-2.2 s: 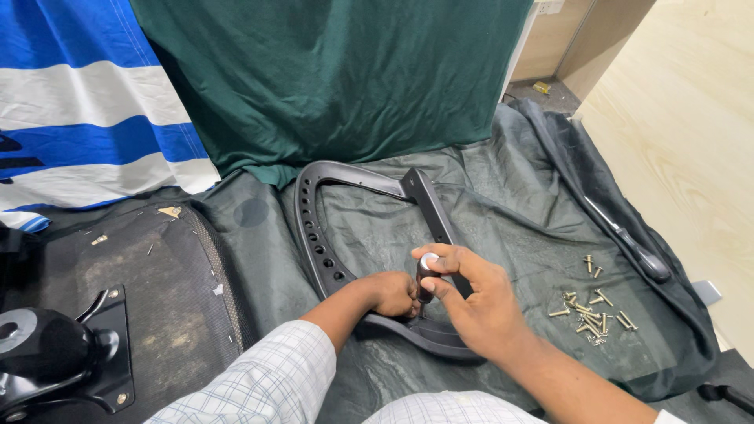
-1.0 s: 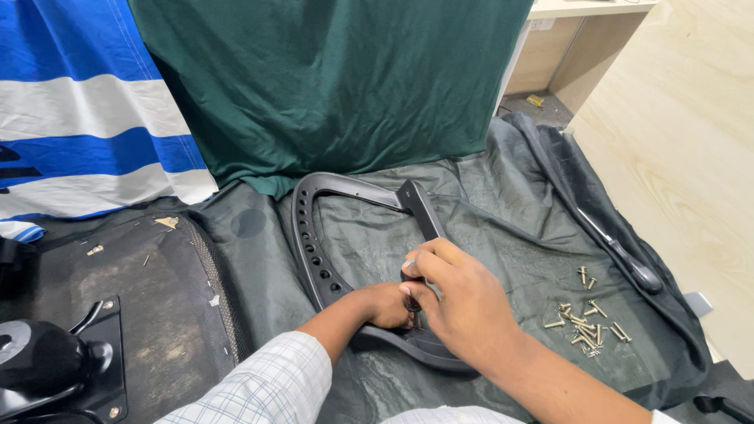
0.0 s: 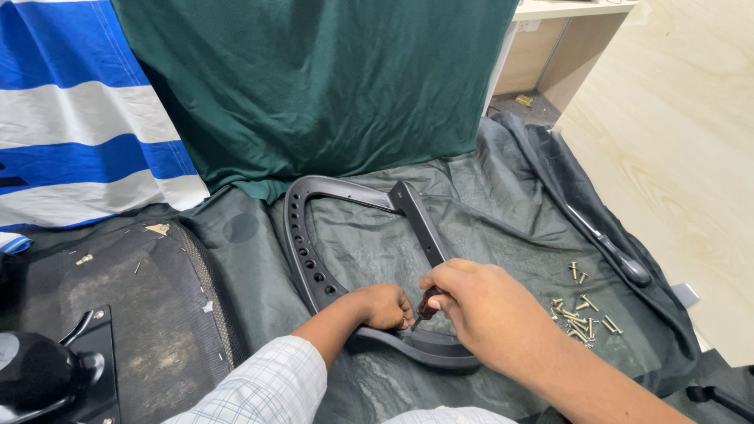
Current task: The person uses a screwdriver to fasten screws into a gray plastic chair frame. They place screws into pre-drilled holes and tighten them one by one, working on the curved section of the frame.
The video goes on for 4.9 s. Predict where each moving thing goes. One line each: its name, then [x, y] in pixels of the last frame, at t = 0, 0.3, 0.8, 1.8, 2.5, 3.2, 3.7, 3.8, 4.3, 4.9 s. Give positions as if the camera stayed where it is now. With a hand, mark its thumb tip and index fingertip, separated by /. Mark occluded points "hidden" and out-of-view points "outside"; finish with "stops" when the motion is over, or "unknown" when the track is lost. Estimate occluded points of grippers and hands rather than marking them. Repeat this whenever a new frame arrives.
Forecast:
red and black screwdriver: [428, 306] [434, 307] [431, 312] [436, 308] [435, 318] [429, 324] [440, 321] [436, 321] [437, 325] [442, 318]
right hand: [432, 299]/[422, 287] [443, 306]/[455, 300] [431, 315]/[449, 301] [432, 315]/[460, 298] [438, 311]/[470, 306] [431, 327]/[468, 328] [444, 333]/[463, 322] [436, 328]/[464, 328] [447, 338]/[446, 320] [454, 331]/[449, 309]

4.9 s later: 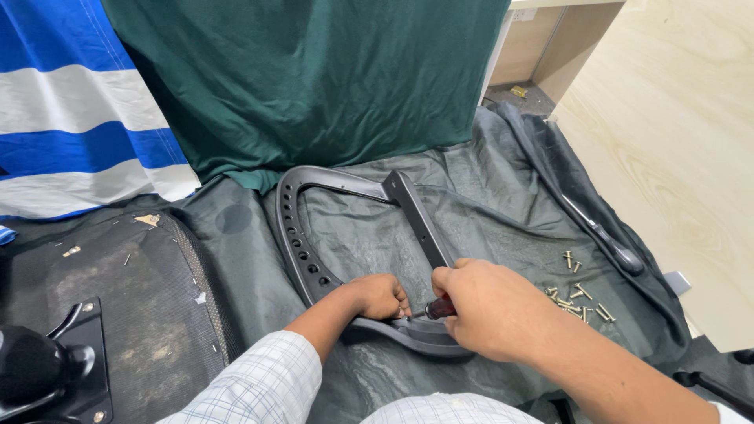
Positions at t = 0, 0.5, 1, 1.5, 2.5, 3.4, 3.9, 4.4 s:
right hand: [451, 321]/[446, 299] [434, 316]/[448, 311] [443, 315]/[443, 301] [439, 320]/[439, 303] [438, 324]/[460, 310] [442, 322]/[464, 310] [441, 326]/[463, 312] [442, 319]/[461, 293]

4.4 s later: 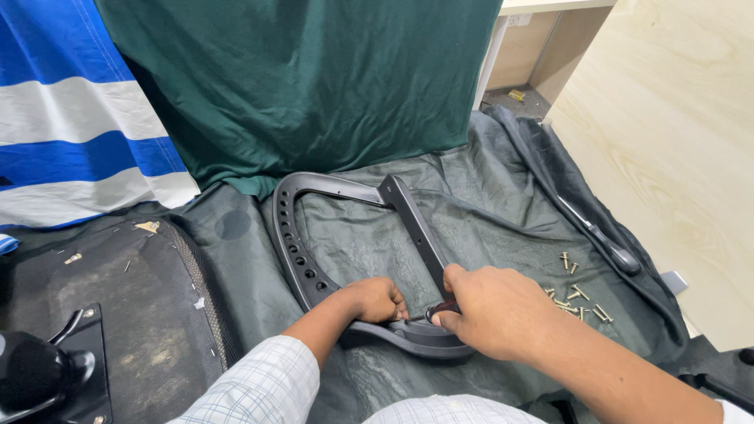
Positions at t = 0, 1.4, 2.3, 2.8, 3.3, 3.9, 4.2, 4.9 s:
red and black screwdriver: [438, 311] [442, 305] [434, 292] [430, 291] [443, 282] [444, 279] [442, 273] [434, 268]
left hand: [400, 319]/[405, 318] [400, 318]/[406, 317] [402, 319]/[405, 319] [404, 321]/[408, 316] [419, 319]/[419, 311] [418, 320]/[417, 311] [417, 322]/[415, 313] [410, 318]/[414, 310]
right hand: [438, 323]/[456, 296] [448, 296]/[454, 266] [445, 291]/[443, 262] [436, 291]/[437, 262] [449, 279]/[457, 242] [456, 269]/[458, 241] [456, 264]/[453, 236] [446, 241]/[448, 230]

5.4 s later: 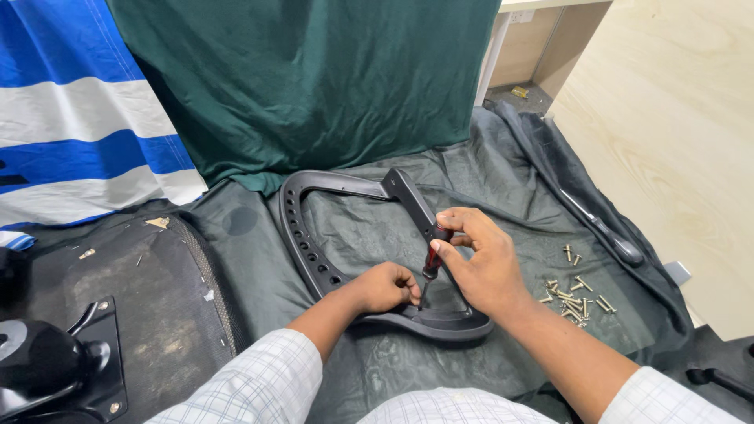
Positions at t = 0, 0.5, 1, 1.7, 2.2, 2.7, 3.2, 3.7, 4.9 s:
left hand: [411, 296]/[416, 298] [425, 346]/[415, 309] [412, 356]/[416, 311] stops
right hand: [438, 243]/[441, 220] [433, 235]/[430, 212] [438, 232]/[434, 219] [444, 231]/[439, 222] [437, 230]/[434, 216] [432, 234]/[443, 225] [435, 232]/[434, 221] [438, 228]/[433, 211] [444, 228]/[438, 218]

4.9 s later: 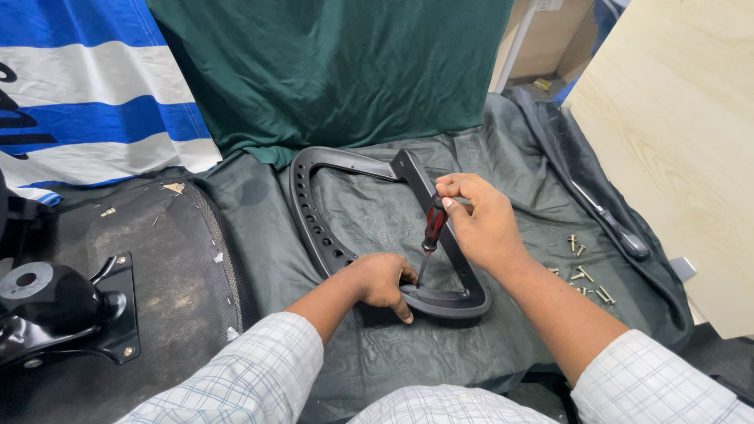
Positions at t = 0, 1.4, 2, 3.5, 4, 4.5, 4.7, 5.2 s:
right hand: [447, 200]/[441, 190] [449, 207]/[451, 198] [458, 206]/[451, 191] [438, 205]/[440, 196] [441, 201]/[443, 194] [445, 204]/[440, 193] [441, 209]/[448, 204] [444, 209]/[448, 202]

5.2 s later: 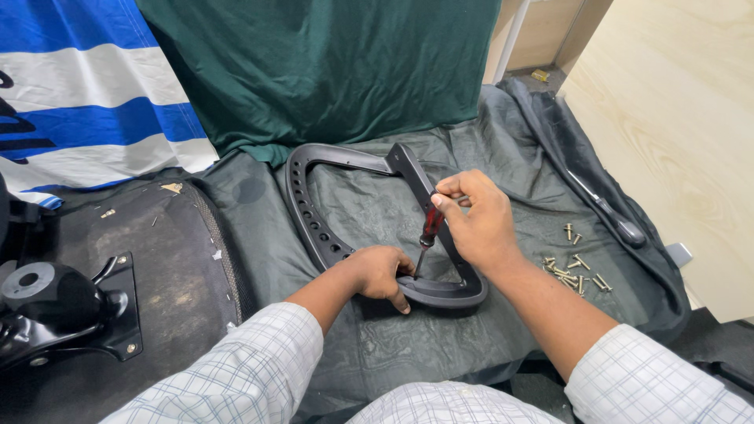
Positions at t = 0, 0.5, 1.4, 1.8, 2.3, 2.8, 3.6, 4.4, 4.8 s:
right hand: [438, 199]/[442, 192] [437, 195]/[434, 185] [420, 197]/[433, 190] [429, 191]/[428, 183] [433, 191]/[430, 182] [429, 195]/[437, 193] [428, 196]/[432, 187] [426, 194]/[436, 191] [422, 191]/[426, 186]

